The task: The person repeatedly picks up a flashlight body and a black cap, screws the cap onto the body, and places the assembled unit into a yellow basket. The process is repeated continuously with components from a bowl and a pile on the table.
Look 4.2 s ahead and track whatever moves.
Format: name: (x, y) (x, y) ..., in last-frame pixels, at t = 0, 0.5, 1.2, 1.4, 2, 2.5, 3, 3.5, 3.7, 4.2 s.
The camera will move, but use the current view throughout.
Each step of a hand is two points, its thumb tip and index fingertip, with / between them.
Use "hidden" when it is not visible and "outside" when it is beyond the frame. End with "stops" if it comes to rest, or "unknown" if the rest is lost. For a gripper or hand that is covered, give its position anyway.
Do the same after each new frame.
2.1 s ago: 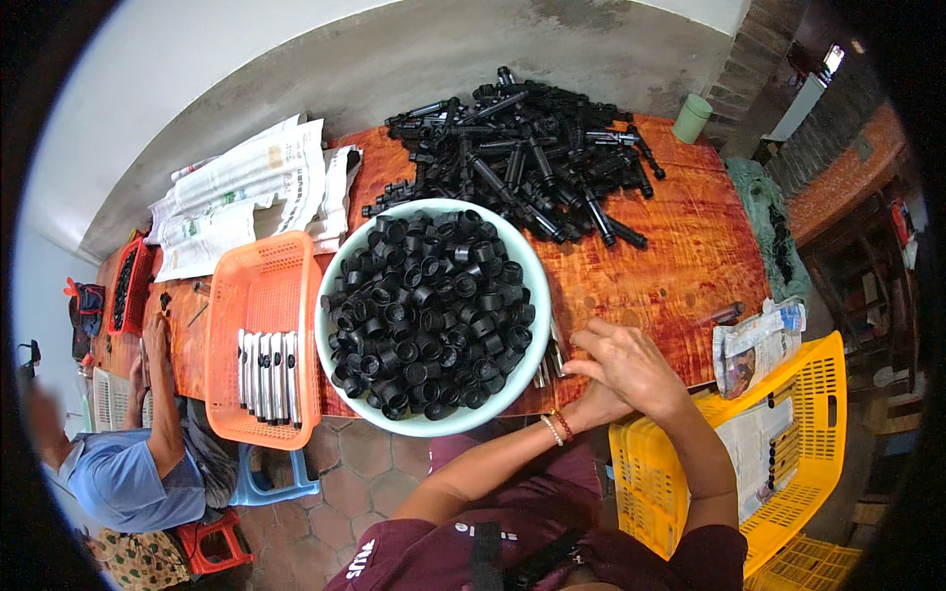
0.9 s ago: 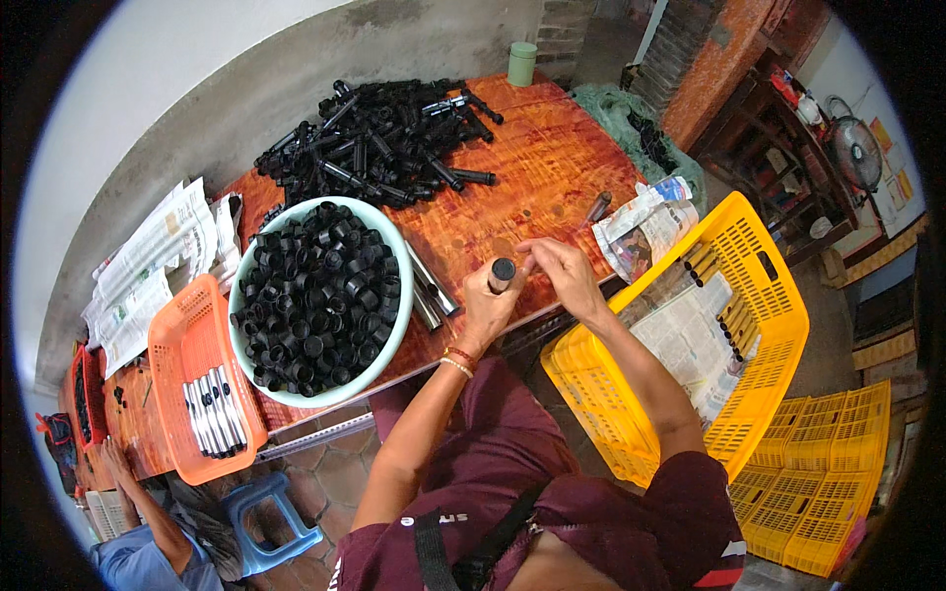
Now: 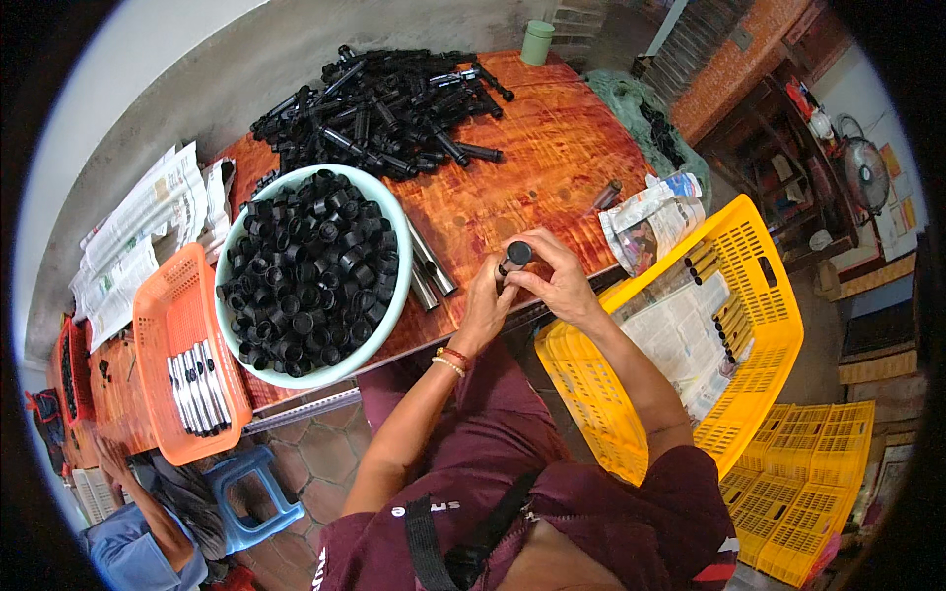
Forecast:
short steel cylinder tool: (608, 194) (608, 194) (608, 194) (608, 194) (592, 198) (570, 205) (539, 221) stops
right hand: (510, 276)/(509, 244) (514, 279)/(514, 251) (513, 283)/(514, 256) (563, 253)/(560, 206) (599, 198)/(602, 198) (559, 218)/(547, 191) (531, 232)/(527, 201) (539, 234)/(536, 195) (544, 236)/(540, 198) (540, 242)/(528, 207)

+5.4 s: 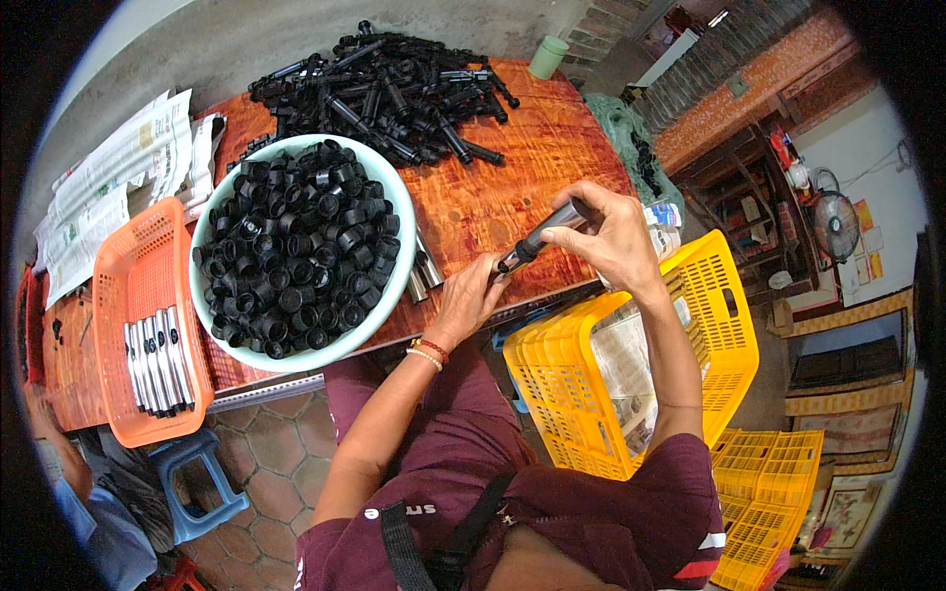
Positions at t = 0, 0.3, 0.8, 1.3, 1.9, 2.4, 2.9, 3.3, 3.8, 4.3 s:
silver flashlight with black cap: (508, 262) (506, 262) (506, 264) (508, 265) (508, 266) (510, 258) (495, 260) (493, 260) (495, 257) (264, 320)
short steel cylinder tool: (556, 226) (550, 231) (542, 239) (525, 247) (527, 246) (702, 158) (629, 201) (603, 212) hidden hidden
left hand: (504, 280)/(502, 259) (503, 279)/(501, 259) (505, 279)/(502, 258) (505, 279)/(501, 263) (507, 279)/(501, 260) (505, 278)/(498, 257) (497, 280)/(490, 263) (496, 279)/(488, 262) (502, 282)/(492, 269) (280, 343)/(262, 314)
right hand: (549, 237)/(558, 210) (545, 241)/(555, 214) (547, 248)/(558, 229) (541, 257)/(544, 237) (533, 249)/(552, 231) (708, 156)/(671, 141) (628, 193)/(625, 190) (589, 208)/(605, 199) (600, 186)/(621, 175) (617, 190)/(626, 183)

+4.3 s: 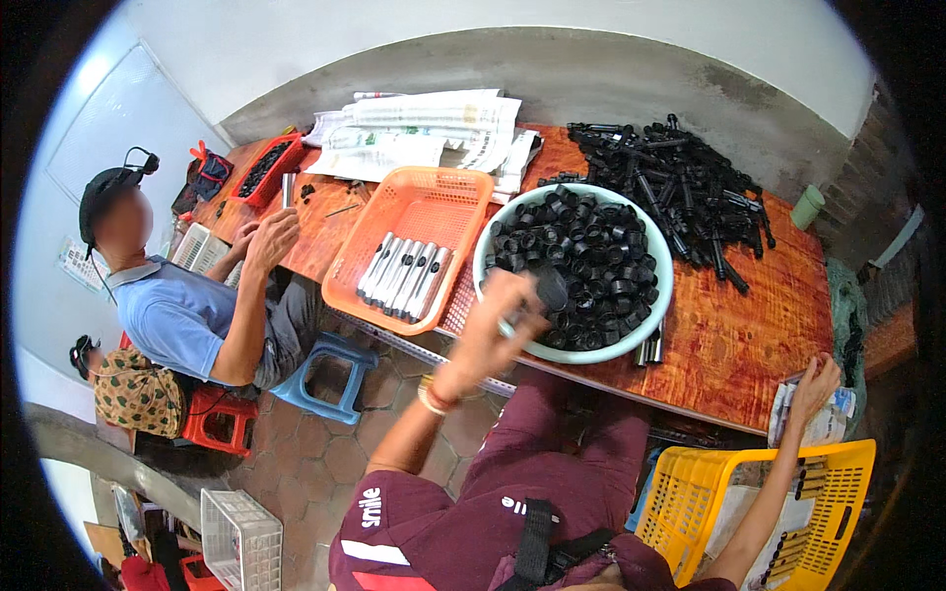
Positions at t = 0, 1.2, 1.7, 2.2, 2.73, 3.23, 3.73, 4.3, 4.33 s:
silver flashlight tube: (656, 343) (656, 343) (656, 343) (682, 324) (682, 431) (666, 454) (633, 429) (644, 419) (644, 421)
bunch of black plastic inserts: hidden hidden hidden hidden hidden hidden (669, 201) (710, 256) (712, 257)
left hand: (534, 321)/(539, 293) (609, 438)/(629, 418) (681, 401)/(666, 400) (682, 400)/(666, 400) (684, 392)/(694, 439) (646, 477)/(655, 471) (618, 455)/(626, 449) (630, 446)/(637, 438) (631, 446)/(637, 438)
right hand: (818, 359)/(828, 355) (814, 362)/(819, 360) (683, 318)/(695, 298) (677, 330)/(675, 314) (707, 440)/(698, 430) (697, 316)/(704, 301) (640, 216)/(640, 186) (697, 267)/(687, 238) (698, 269)/(688, 240)

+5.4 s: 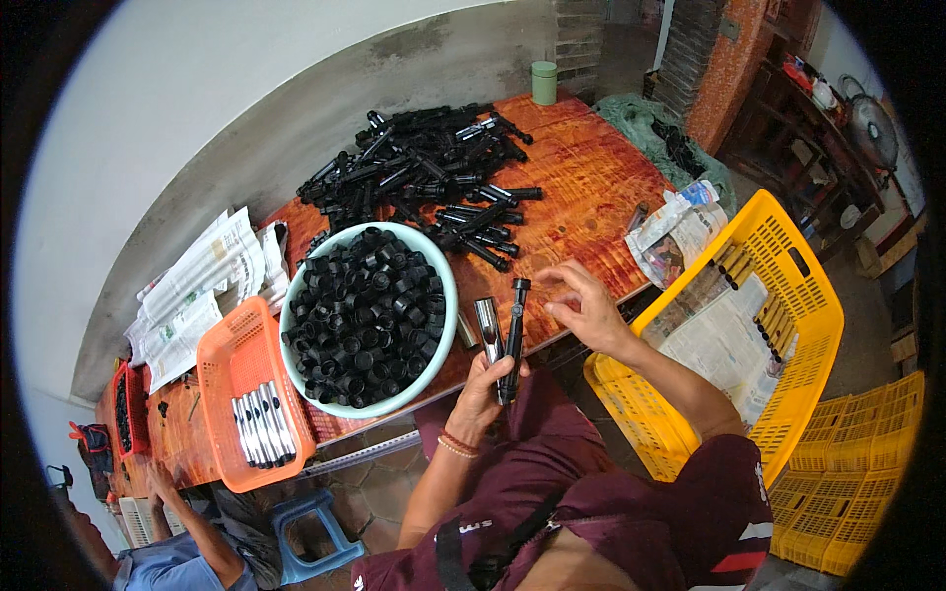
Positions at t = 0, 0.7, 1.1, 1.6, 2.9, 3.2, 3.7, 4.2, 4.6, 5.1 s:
silver flashlight tube: (492, 343) (488, 332) (443, 293) (439, 293) (470, 305) (473, 307) (472, 311) (420, 323) (422, 340) (421, 341)
black plastic flashlight insert: (514, 337) (559, 310) (554, 320) (516, 344) (540, 371) (537, 370) (533, 362) (513, 361) stops
left hand: (509, 358)/(517, 354) (477, 326)/(504, 320) (435, 290)/(456, 265) (427, 289)/(446, 269) (464, 299)/(478, 285) (470, 304)/(484, 288) (469, 309)/(483, 292) (391, 303)/(428, 323) (418, 306)/(424, 341) (414, 308)/(421, 341)
right hand: (544, 304)/(536, 271) (544, 293)/(539, 292) (557, 293)/(523, 306) (522, 344)/(515, 356) (521, 349)/(517, 366) (524, 353)/(521, 370) (528, 352)/(526, 369) (501, 388)/(511, 377) (513, 380)/(531, 366) (507, 379)/(518, 348)

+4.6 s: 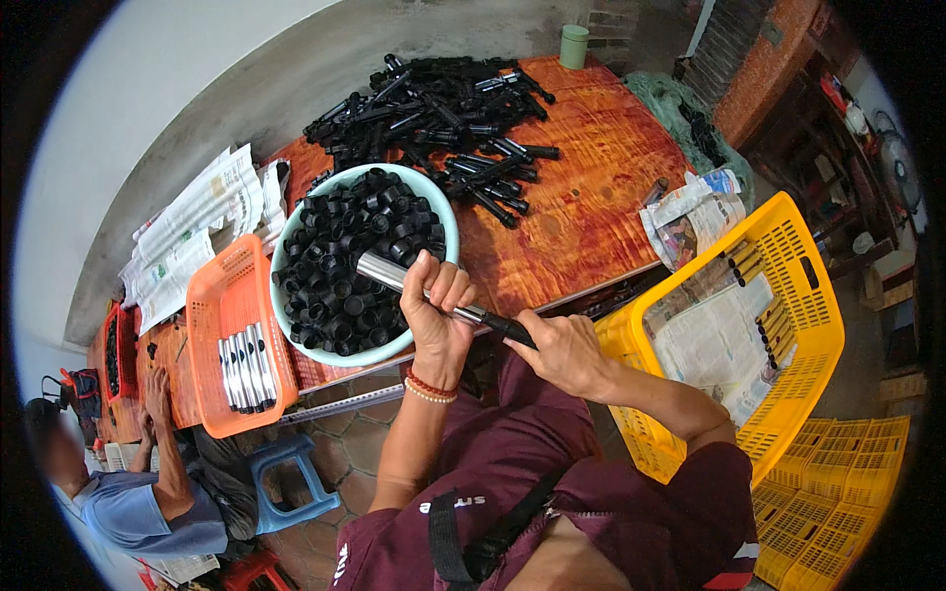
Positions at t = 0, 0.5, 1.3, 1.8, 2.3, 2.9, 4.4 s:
silver flashlight tube: (420, 288) (417, 289) (421, 279) (389, 273) (449, 282) (442, 279) (515, 235)
black plastic flashlight insert: (510, 329) (510, 324) (520, 322) (493, 308) (497, 310) (502, 312) hidden
left hand: (420, 251)/(421, 290) (415, 253)/(418, 289) (412, 240)/(412, 284) (373, 231)/(377, 271) (462, 249)/(462, 289) (435, 243)/(434, 281) (539, 220)/(531, 238)
right hand: (510, 342)/(530, 330) (505, 340)/(520, 309) (549, 353)/(515, 255) (578, 341)/(553, 242) (518, 315)/(496, 254) (510, 329)/(519, 307) (591, 237)/(576, 225)

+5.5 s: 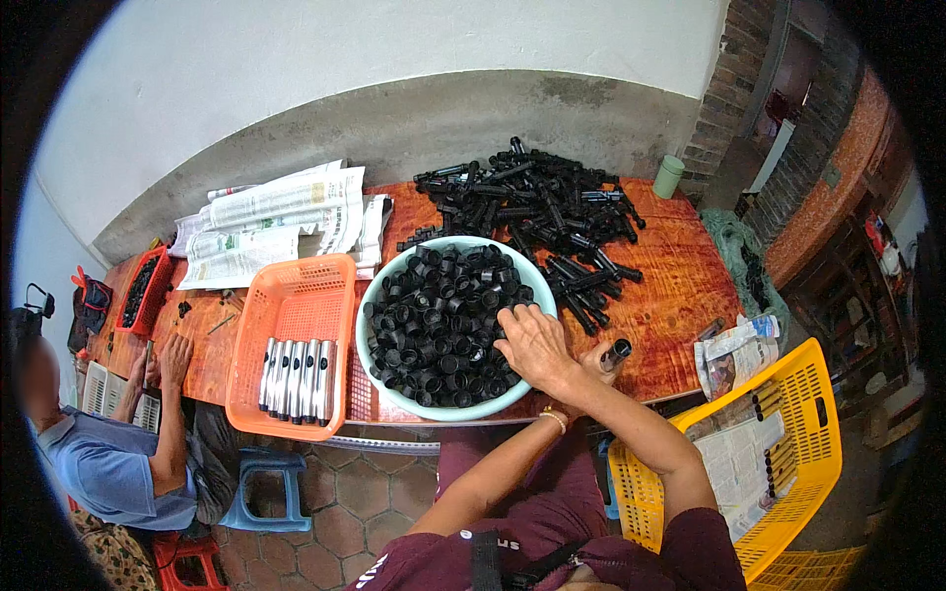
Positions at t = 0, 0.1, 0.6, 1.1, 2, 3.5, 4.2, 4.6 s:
short steel cylinder tool: (709, 329) (709, 329) (709, 329) (709, 329) (727, 321) (713, 323) stops
silver flashlight tube: (613, 356) (615, 356) (602, 357) (591, 359) (592, 363) hidden (603, 364) (602, 370)
black plastic cap: hidden hidden (613, 319) (615, 346) (598, 352) hidden (615, 352) (616, 357)
right hand: (499, 342)/(508, 327) (500, 341)/(509, 327) (616, 332)/(608, 305) (612, 364)/(612, 341) (729, 311)/(731, 321) (551, 329)/(573, 339) (621, 360)/(622, 342) (619, 367)/(625, 350)

